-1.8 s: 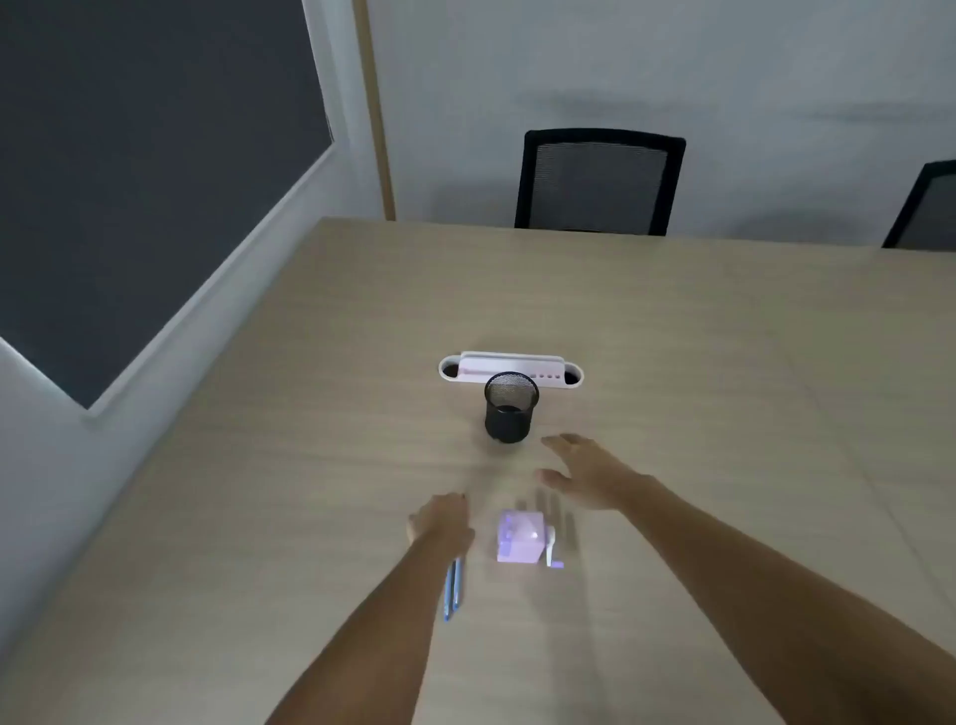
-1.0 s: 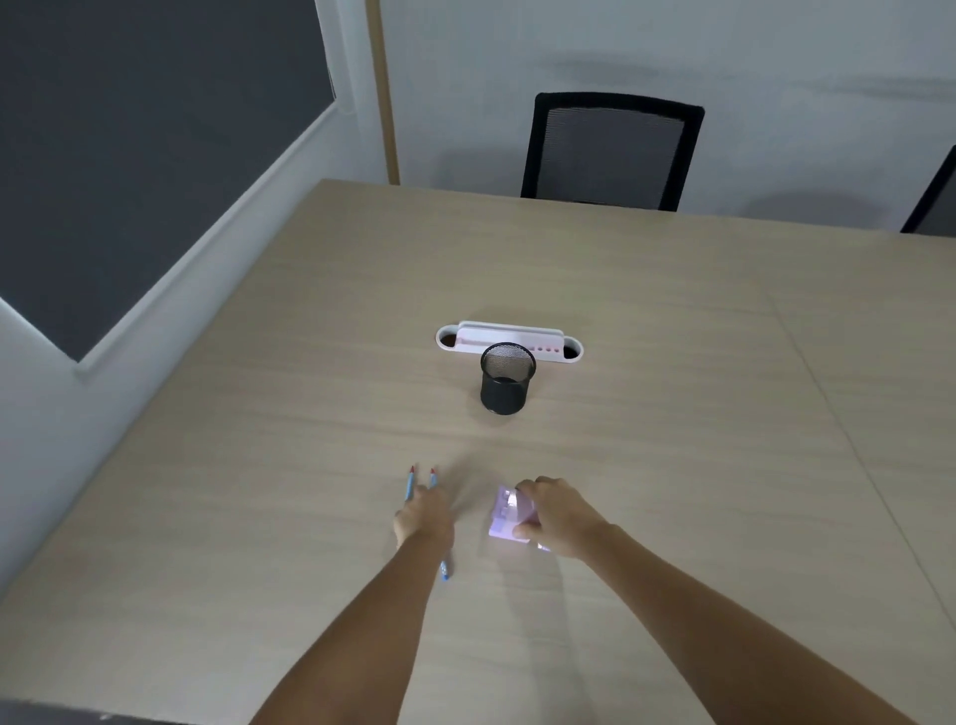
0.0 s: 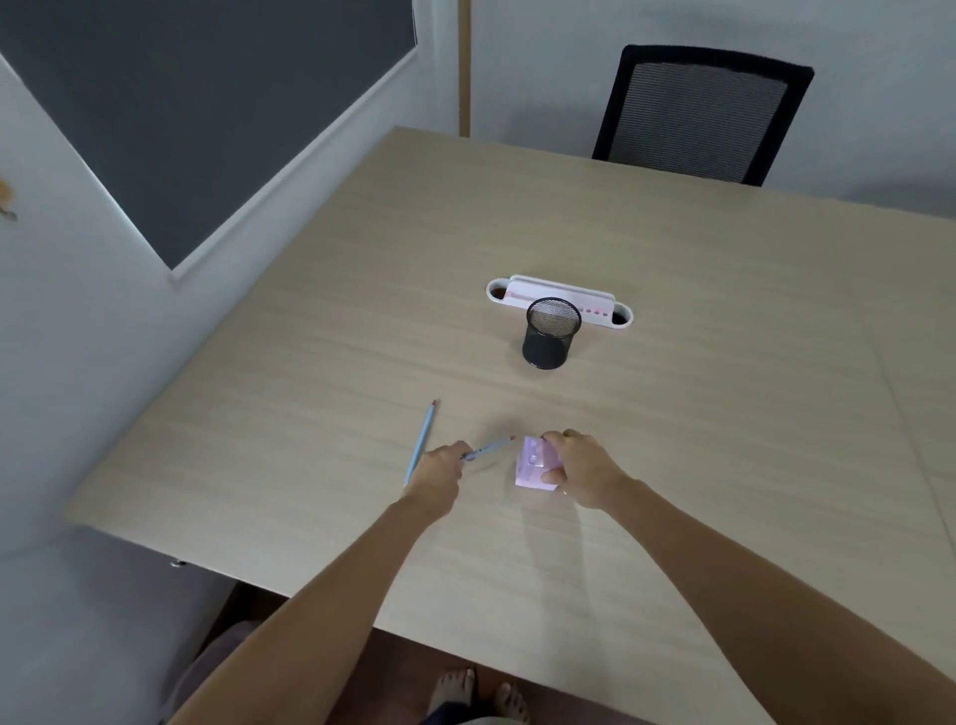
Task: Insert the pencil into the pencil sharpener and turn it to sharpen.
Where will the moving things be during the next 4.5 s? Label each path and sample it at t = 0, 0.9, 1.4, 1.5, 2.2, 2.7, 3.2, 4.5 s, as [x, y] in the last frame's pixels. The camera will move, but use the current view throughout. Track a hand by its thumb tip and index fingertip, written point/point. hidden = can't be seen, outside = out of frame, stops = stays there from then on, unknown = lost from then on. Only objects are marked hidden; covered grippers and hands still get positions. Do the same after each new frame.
purple hand-crank pencil sharpener: [538, 463] [536, 462] [540, 460] [542, 464] [560, 468] stops
light blue pencil: [471, 456] [479, 451] [486, 444] stops
left hand: [449, 463]/[465, 459] [486, 449]/[490, 461] [490, 446]/[509, 431] [490, 452]/[521, 401] [535, 480]/[547, 440] [533, 497]/[543, 455] [537, 520]/[543, 470] [536, 480]/[553, 441]
right hand: [549, 472]/[545, 443] [548, 471]/[546, 448] [550, 482]/[552, 431] [573, 492]/[575, 442] [584, 478]/[581, 505] [579, 476]/[576, 488] [581, 441]/[573, 449] [581, 473]/[575, 482]

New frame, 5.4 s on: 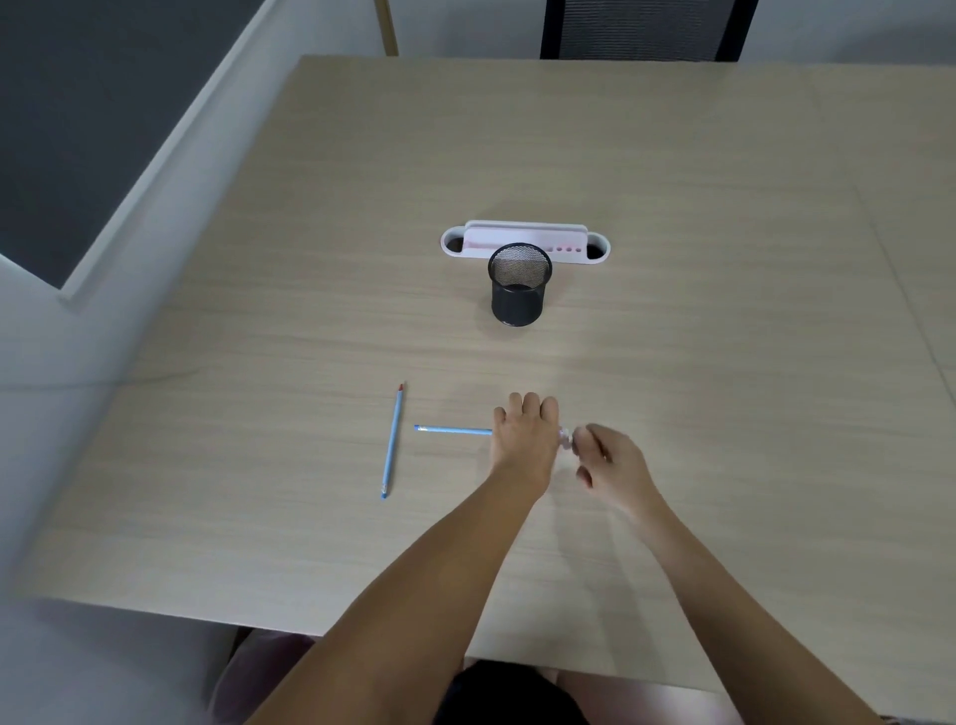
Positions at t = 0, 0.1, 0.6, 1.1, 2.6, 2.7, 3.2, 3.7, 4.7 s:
right hand: [582, 436]/[583, 464] [579, 400]/[576, 426] [584, 426]/[583, 455] [578, 471]/[575, 496] [567, 414]/[565, 424] [573, 445]/[568, 462] [569, 412]/[567, 427] [580, 393]/[581, 425] [584, 450]/[578, 457]

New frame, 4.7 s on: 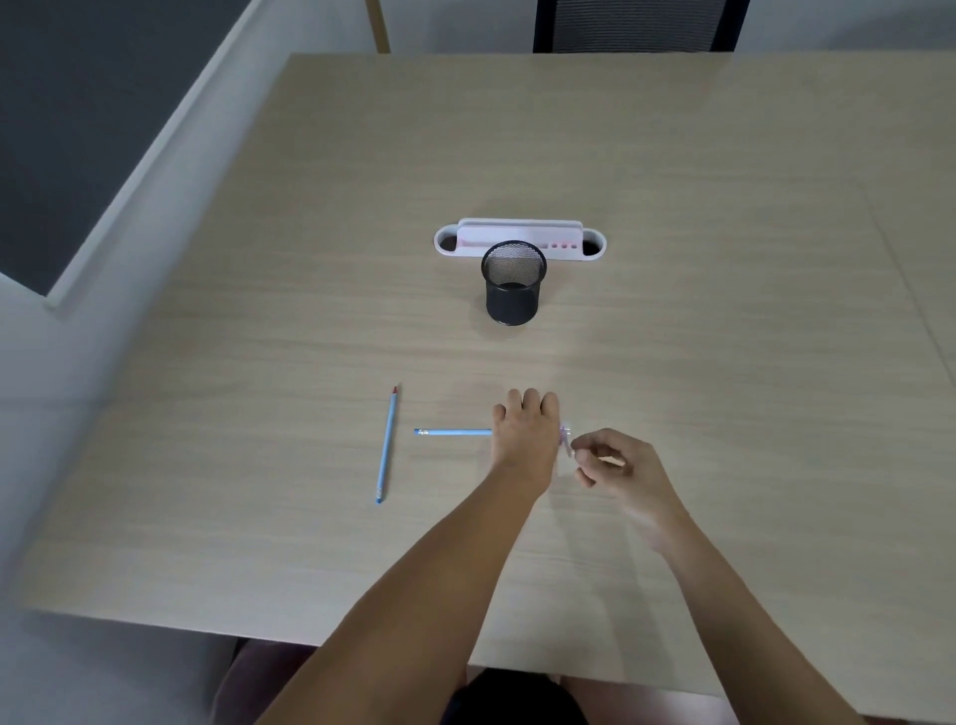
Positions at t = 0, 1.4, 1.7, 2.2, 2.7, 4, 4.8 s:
right hand: [580, 451]/[574, 458] [584, 461]/[581, 483] [576, 397]/[574, 419] [584, 408]/[584, 438] [578, 451]/[588, 482] [588, 422]/[588, 455] [567, 393]/[567, 410]

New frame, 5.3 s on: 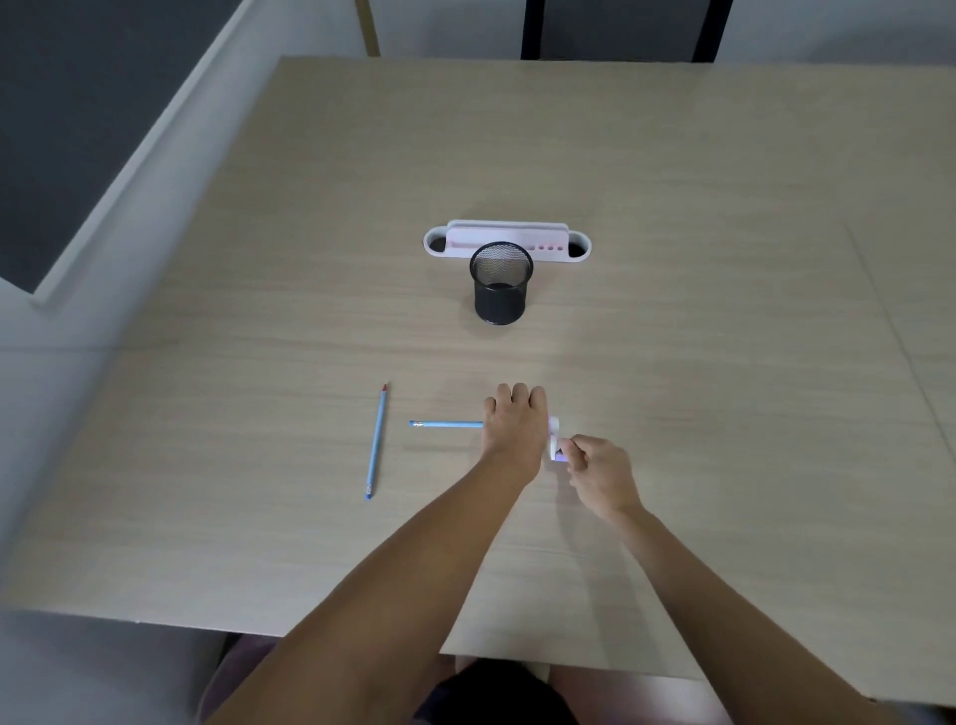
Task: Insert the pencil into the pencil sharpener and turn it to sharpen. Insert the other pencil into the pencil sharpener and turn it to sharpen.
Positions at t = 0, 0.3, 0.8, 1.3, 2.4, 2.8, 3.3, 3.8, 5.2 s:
purple hand-crank pencil sharpener: [544, 428] [521, 428] [518, 431] [516, 432] [515, 431] [518, 430] [528, 432] [540, 430] [541, 425]
light blue pencil: [460, 425] [460, 425] [439, 434] [398, 449] stops
light blue pencil: [376, 441] [376, 441] [376, 441] [376, 441] [443, 439] [451, 423] stops
left hand: [515, 448]/[528, 403] [485, 441]/[498, 370] [492, 431]/[458, 445] [397, 449]/[401, 433] [436, 439]/[444, 442] [470, 415]/[479, 426] [507, 451]/[519, 375] [513, 448]/[524, 403] [519, 448]/[527, 404]
right hand: [569, 444]/[563, 468] [524, 462]/[525, 399] [522, 445]/[518, 410] [520, 448]/[518, 408] [517, 446]/[519, 409] [521, 445]/[520, 408] [558, 455]/[566, 425] [565, 450]/[571, 478] [570, 407]/[570, 419]

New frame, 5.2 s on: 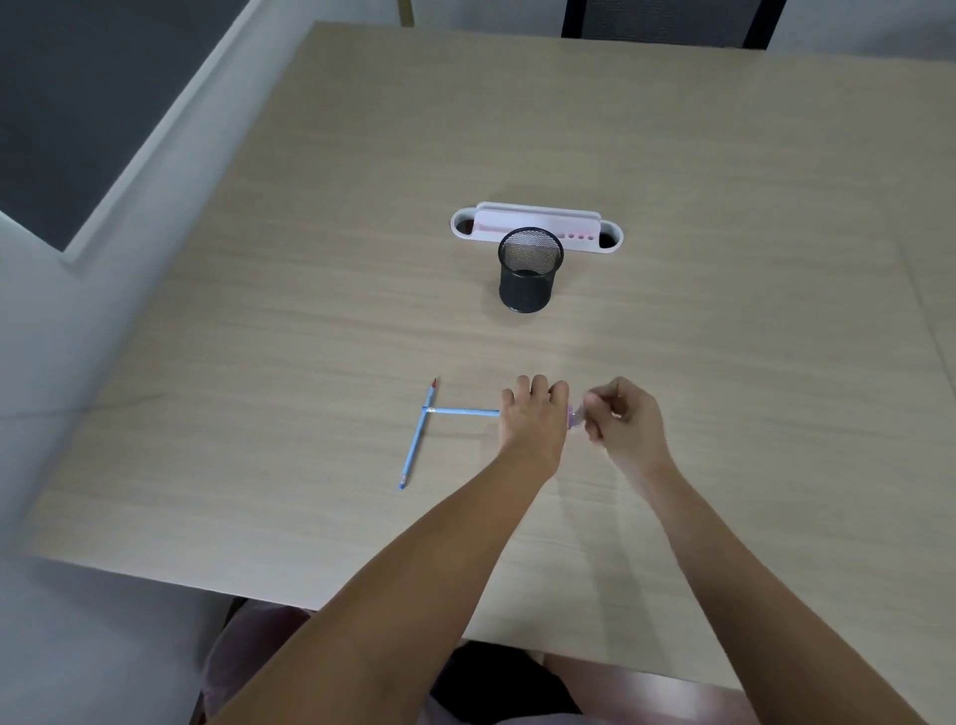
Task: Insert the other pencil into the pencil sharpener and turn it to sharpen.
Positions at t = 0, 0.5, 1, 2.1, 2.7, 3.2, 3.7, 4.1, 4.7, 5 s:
right hand: [593, 401]/[593, 413] [593, 435]/[584, 463] [590, 457]/[583, 473] [582, 415]/[576, 427] [581, 412]/[572, 421] [579, 372]/[579, 390] [595, 407]/[598, 439] [592, 424]/[592, 437] [590, 432]/[588, 471] [588, 370]/[591, 397]

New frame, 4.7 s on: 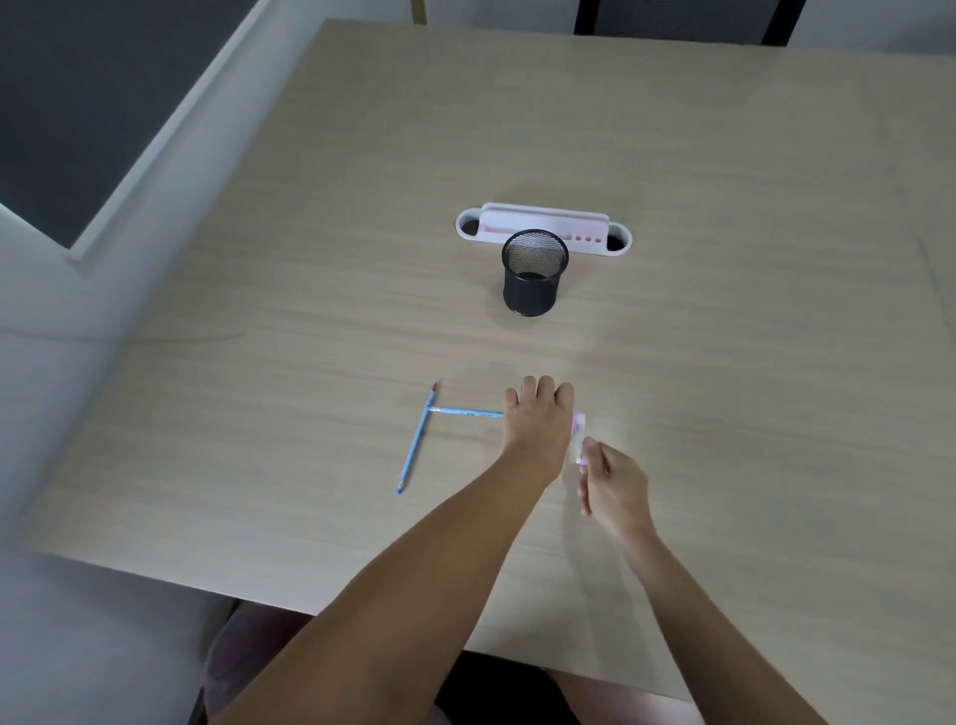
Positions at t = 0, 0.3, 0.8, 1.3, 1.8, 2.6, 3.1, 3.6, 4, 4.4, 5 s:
purple hand-crank pencil sharpener: [568, 422] [569, 420] [570, 421] [539, 454] [541, 454] stops
left hand: [537, 440]/[553, 396] [548, 437]/[557, 395] [550, 431]/[556, 394] [508, 475]/[525, 425] [515, 478]/[525, 428] [515, 470]/[527, 429] [514, 473]/[527, 429] [515, 477]/[528, 431] [528, 462]/[530, 426] [514, 473]/[527, 427] [514, 478]/[527, 431]
right hand: [592, 442]/[589, 481] [592, 378]/[594, 406] [594, 424]/[600, 455] [563, 488]/[558, 503] [564, 450]/[556, 464] [567, 463]/[570, 500] [567, 482]/[571, 518] [568, 464]/[564, 475] [573, 425]/[569, 457] [566, 487]/[573, 517] [572, 478]/[564, 495]

